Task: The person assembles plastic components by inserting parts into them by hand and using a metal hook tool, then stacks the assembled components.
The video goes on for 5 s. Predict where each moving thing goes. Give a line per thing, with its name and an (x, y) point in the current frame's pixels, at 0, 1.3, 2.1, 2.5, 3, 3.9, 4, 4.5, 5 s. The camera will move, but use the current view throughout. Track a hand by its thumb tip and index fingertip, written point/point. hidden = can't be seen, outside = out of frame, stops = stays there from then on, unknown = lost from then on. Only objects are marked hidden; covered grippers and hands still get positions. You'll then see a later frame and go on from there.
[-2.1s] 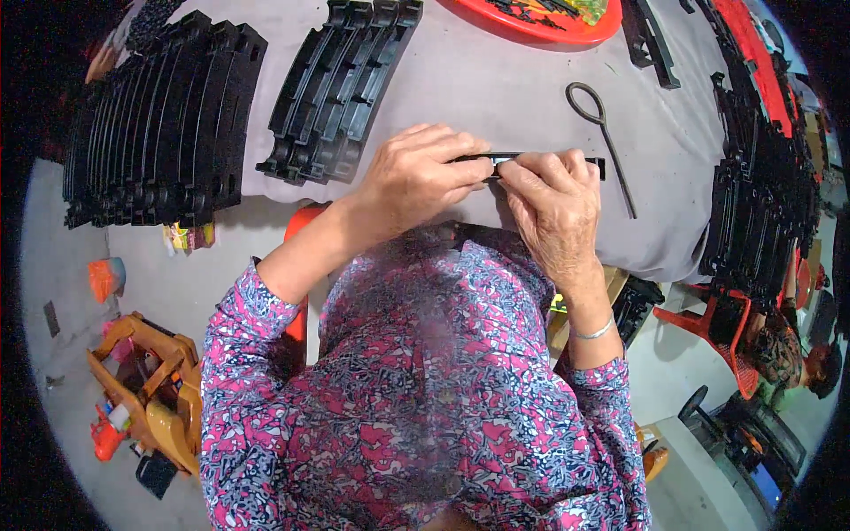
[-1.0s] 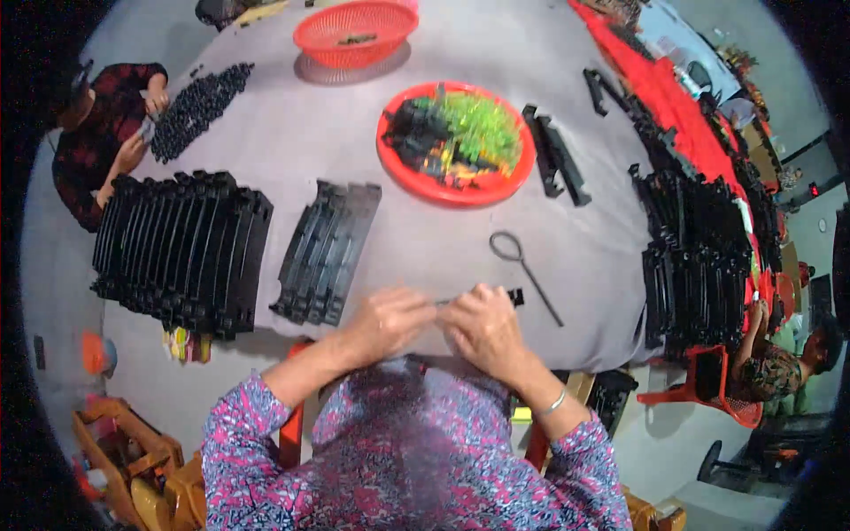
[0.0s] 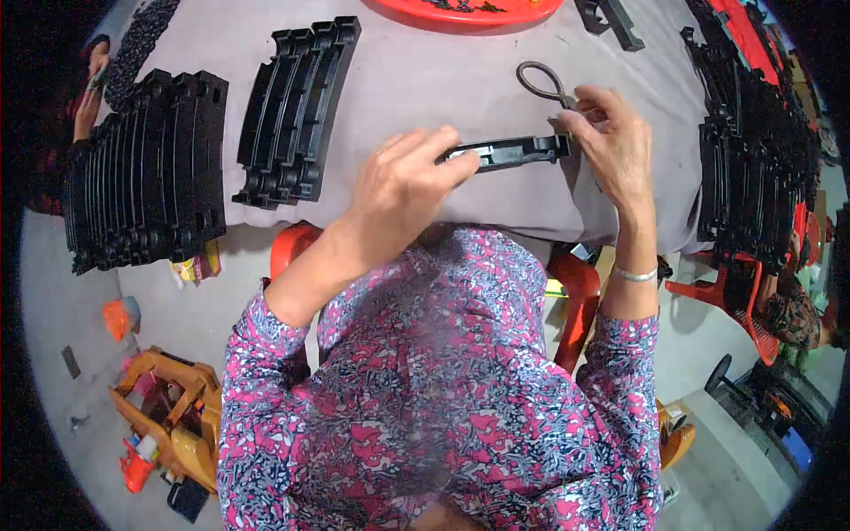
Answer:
metal hook tool with loop handle: (572, 114) (586, 111) (520, 109) (551, 79) (571, 104) (561, 117) (568, 118) (586, 124) (580, 123)
left hand: (451, 173)/(459, 164) (465, 177)/(482, 159) (463, 188)/(479, 172) (462, 179)/(484, 160) stops
right hand: (571, 113)/(580, 100) (608, 60)/(595, 119) (461, 101)/(478, 130) (601, 39)/(560, 90) (600, 46)/(589, 117) (558, 66)/(564, 136) (580, 65)/(578, 132) (619, 78)/(601, 137) (616, 80)/(592, 136)

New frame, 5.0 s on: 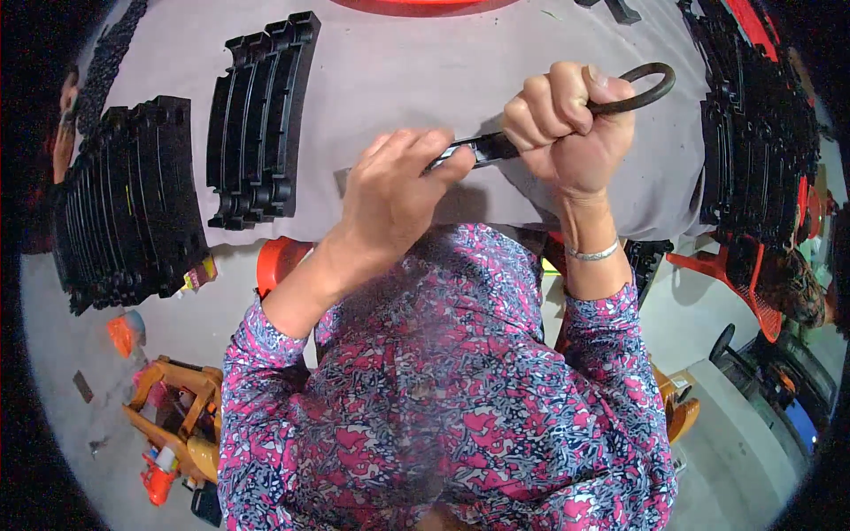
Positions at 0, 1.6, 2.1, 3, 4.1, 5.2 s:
metal hook tool with loop handle: (571, 115) (672, 137) (636, 151) (537, 65) (520, 60) (595, 108)
left hand: (447, 175)/(464, 157) (436, 172)/(454, 159) (424, 162)/(448, 147) (470, 237)/(489, 173) (463, 231)/(492, 187) (466, 276)/(438, 172)
right hand: (613, 63)/(586, 126) (714, 70)/(693, 132) (667, 90)/(656, 151) outside/(560, 67) outside/(535, 60) (512, 114)/(517, 83)

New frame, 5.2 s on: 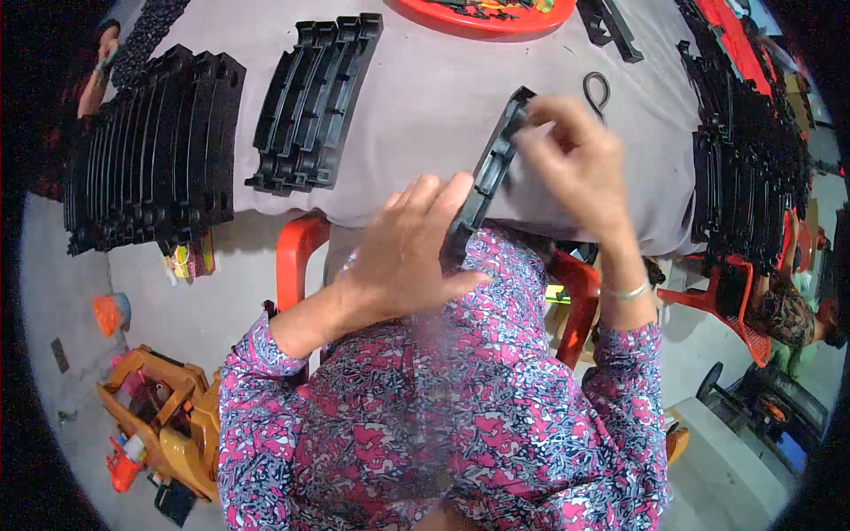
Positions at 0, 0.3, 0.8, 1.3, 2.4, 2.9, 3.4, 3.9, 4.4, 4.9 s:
black curved plastic component: (489, 175) (491, 176) (478, 151) (407, 105) (382, 88) (378, 94) (380, 91) (381, 88) (383, 85) (389, 80)
small bunch of black plastic components: (313, 104) (313, 104) (313, 104) (313, 104) (324, 86) (323, 90) (326, 83) stops
left hand: (484, 275)/(472, 173) (475, 255)/(471, 173) (475, 239)/(448, 159) (438, 257)/(428, 239) (345, 176)/(307, 118) (334, 177)/(303, 127) (374, 190)/(345, 119) (357, 182)/(325, 107) (334, 174)/(308, 118) (330, 178)/(306, 127)
right hand: (539, 132)/(545, 106) (482, 164)/(497, 141) (467, 120)/(483, 95) (389, 62)/(402, 46) (370, 57)/(391, 19) (372, 63)/(390, 26) (382, 52)/(398, 21) (378, 34)/(394, 16) (380, 34)/(397, 13) (388, 35)/(404, 19)

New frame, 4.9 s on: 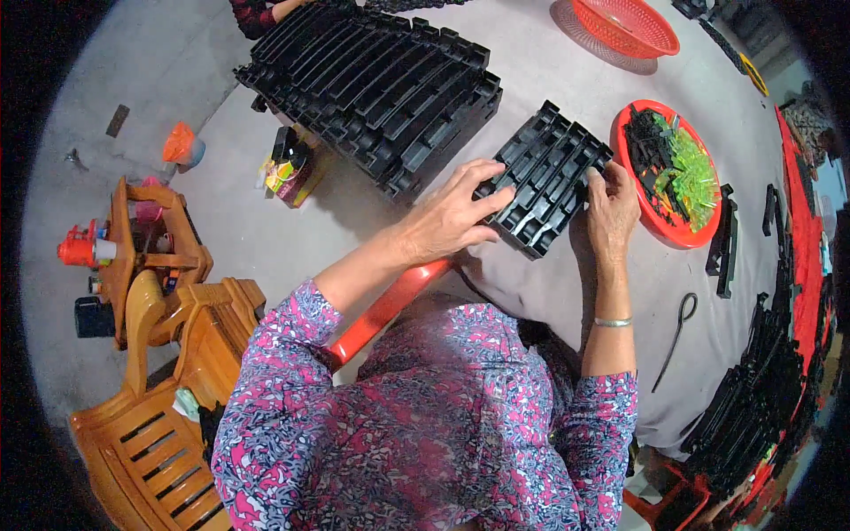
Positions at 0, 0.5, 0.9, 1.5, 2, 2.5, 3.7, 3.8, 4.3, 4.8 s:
black curved plastic component: (567, 202) (560, 197) (561, 191) (559, 186) (554, 183) (564, 189) (353, 32) (351, 40) (365, 49) (368, 46)
small bunch of black plastic components: (539, 174) (538, 170) (538, 172) (536, 168) (530, 166) (532, 170) (330, 24) (327, 30) (334, 37) (338, 35)
left hand: (490, 239)/(510, 194) (486, 231)/(509, 186) (560, 215)/(560, 136) (551, 192)/(549, 132) (545, 194)/(538, 137) (556, 197)/(542, 142) (330, 38)/(317, 1) (330, 45)/(312, 2) (344, 51)/(325, 3) (349, 49)/(329, 2)
right hand: (592, 172)/(605, 166) (590, 165)/(602, 160) (609, 167)/(607, 168) (606, 166)/(603, 165) (605, 165)/(604, 164) (613, 168)/(611, 165) (635, 170)/(622, 173) stops

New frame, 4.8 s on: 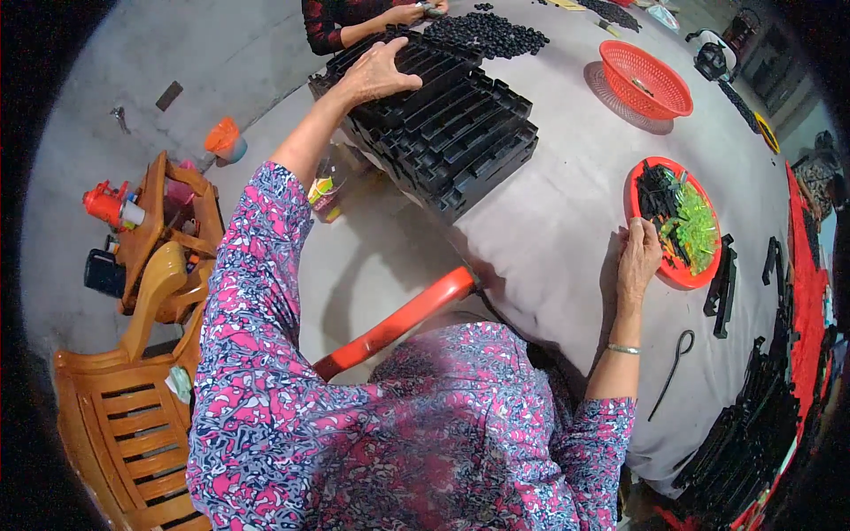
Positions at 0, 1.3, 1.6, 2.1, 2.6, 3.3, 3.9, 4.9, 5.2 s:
black curved plastic component: (726, 295) (726, 295) (726, 295) (726, 295) (726, 290) (616, 295) (605, 304) (607, 319) (607, 321)
left hand: (416, 84)/(402, 38) (593, 347)/(606, 340) (601, 354)/(619, 350) (598, 333)/(614, 326) (600, 330)/(614, 326) (605, 289)/(630, 253) (585, 302)/(605, 287) (583, 308)/(606, 298) (583, 307)/(606, 297)
right hand: (638, 219)/(632, 221) (641, 225)/(636, 222) (671, 247)/(667, 242) (729, 291)/(743, 298) (715, 310)/(727, 315) (623, 333)/(640, 318) (646, 337)/(658, 327) (695, 282)/(697, 281) (696, 277)/(699, 276)

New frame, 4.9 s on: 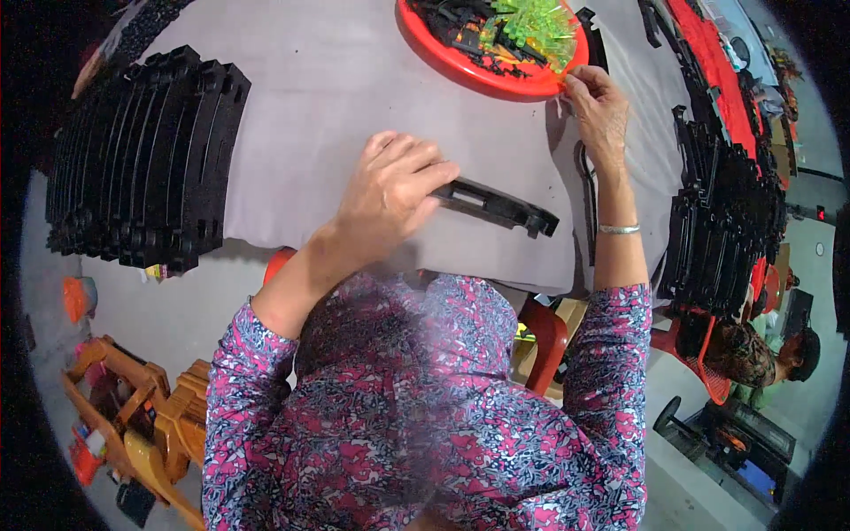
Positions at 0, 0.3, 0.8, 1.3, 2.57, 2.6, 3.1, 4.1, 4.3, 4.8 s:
small translucent green insert: hidden hidden (556, 62) (569, 71) (515, 207) (514, 209) (469, 198) (469, 196) (470, 199) hidden
left hand: (430, 198)/(450, 172) (429, 196)/(451, 170) (438, 203)/(448, 168) (453, 245)/(462, 164) (448, 209)/(464, 175) (449, 213)/(462, 180) (456, 216)/(457, 187) (452, 216)/(458, 189) (451, 214)/(456, 187) (448, 212)/(463, 180)
right hand: (567, 76)/(568, 74) (564, 70)/(568, 66) (549, 64)/(563, 52) (571, 81)/(573, 69) (531, 214)/(527, 196) (530, 215)/(526, 196) (495, 215)/(484, 194) (487, 200)/(484, 184) (494, 202)/(495, 184) (469, 222)/(468, 201)

